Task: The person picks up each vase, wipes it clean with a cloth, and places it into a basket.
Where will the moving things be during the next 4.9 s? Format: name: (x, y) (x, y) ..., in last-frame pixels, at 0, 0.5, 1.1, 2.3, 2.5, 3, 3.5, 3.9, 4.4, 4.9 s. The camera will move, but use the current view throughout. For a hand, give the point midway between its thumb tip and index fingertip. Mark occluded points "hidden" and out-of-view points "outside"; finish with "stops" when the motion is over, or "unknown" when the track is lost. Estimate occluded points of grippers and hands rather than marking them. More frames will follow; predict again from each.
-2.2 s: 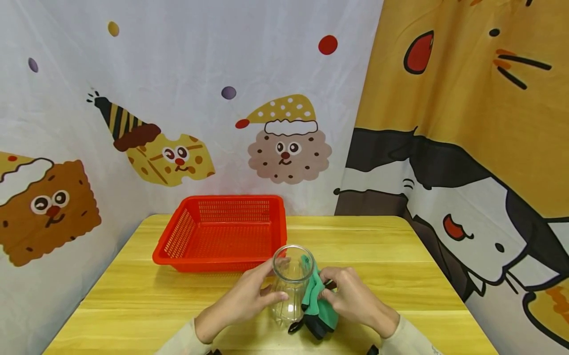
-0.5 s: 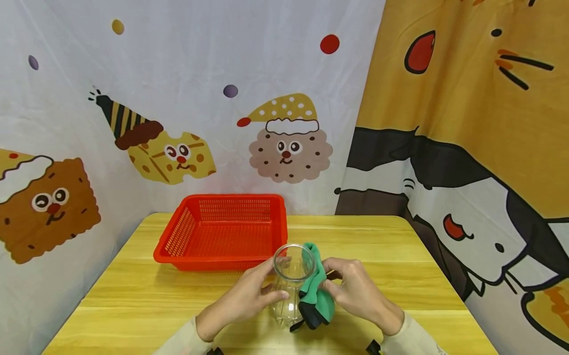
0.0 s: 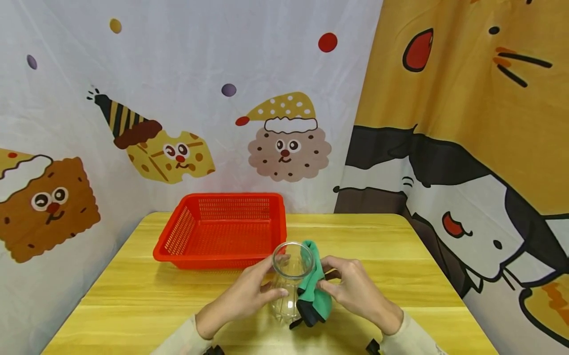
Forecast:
green and black cloth: (314, 286) (314, 286) (314, 289) (315, 294) (314, 295) (316, 298) (317, 302) stops
right hand: (315, 279) (314, 279) (314, 283) (317, 290) (317, 291) (317, 292) (318, 296) stops

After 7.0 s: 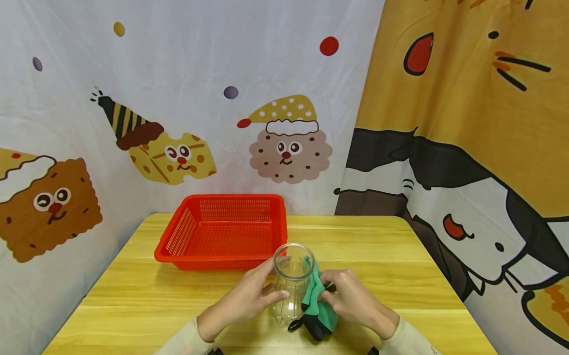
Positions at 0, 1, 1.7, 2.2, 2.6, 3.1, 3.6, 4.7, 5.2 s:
green and black cloth: (318, 304) (316, 296) (316, 290) (314, 288) (312, 287) (312, 288) (314, 295) (318, 308) (319, 311)
right hand: (318, 298) (316, 290) (319, 285) (321, 282) (317, 279) (315, 281) (316, 286) (319, 299) (318, 301)

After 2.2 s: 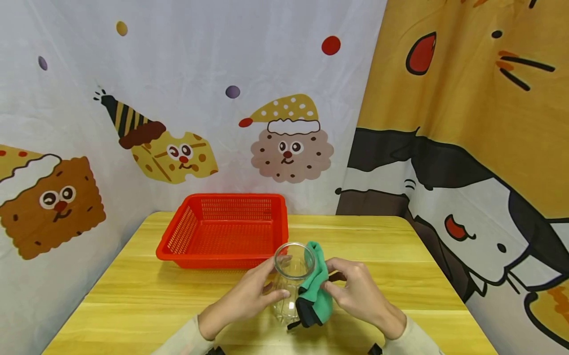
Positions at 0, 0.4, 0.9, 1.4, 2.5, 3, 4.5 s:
green and black cloth: (315, 287) (313, 286) (313, 287) (314, 294) (319, 307) stops
right hand: (321, 281) (318, 279) (315, 280) (316, 285) (319, 298) stops

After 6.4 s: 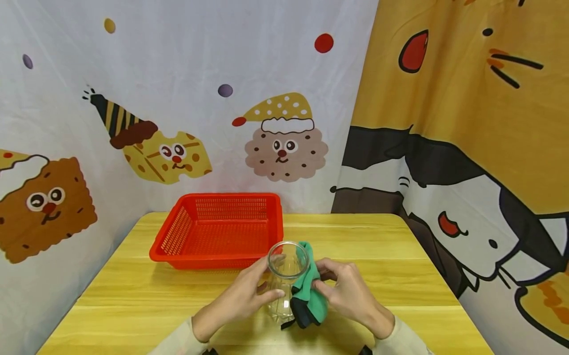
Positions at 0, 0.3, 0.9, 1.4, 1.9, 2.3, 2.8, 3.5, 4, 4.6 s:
green and black cloth: (309, 288) (308, 283) (309, 281) (309, 282) (310, 281) (310, 280) (313, 276) (319, 274) (317, 275) (314, 277)
right hand: (309, 278) (312, 275) (313, 273) (313, 273) (314, 272) (316, 272) (320, 271) (326, 269) (324, 270) (321, 270)

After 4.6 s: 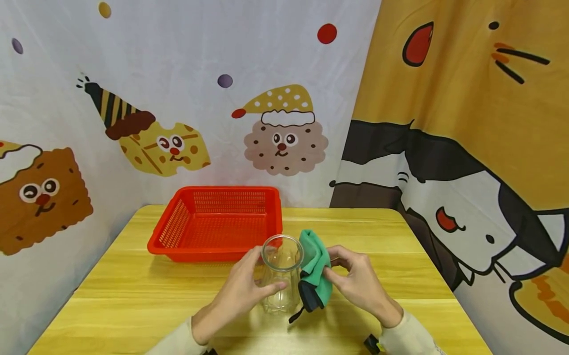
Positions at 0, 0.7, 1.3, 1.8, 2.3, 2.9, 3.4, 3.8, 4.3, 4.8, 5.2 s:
green and black cloth: (314, 271) (304, 272) (302, 274) (302, 275) (302, 278) (304, 286) (306, 293) (307, 298) stops
right hand: (321, 265) (309, 264) (305, 263) (304, 266) (304, 271) (306, 282) (306, 287) (305, 293) stops

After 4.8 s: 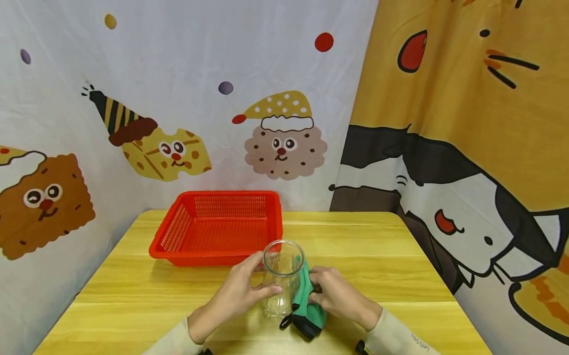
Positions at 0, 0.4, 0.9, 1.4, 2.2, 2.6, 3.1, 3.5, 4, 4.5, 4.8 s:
green and black cloth: (308, 302) (308, 303) (307, 299) (306, 294) (305, 282) (305, 281) (304, 282) (303, 283) (304, 284) (305, 289) (306, 291)
right hand: (306, 298) (307, 298) (306, 294) (306, 287) (308, 271) (308, 271) (307, 274) (305, 275) (304, 276) (304, 283) (305, 288)

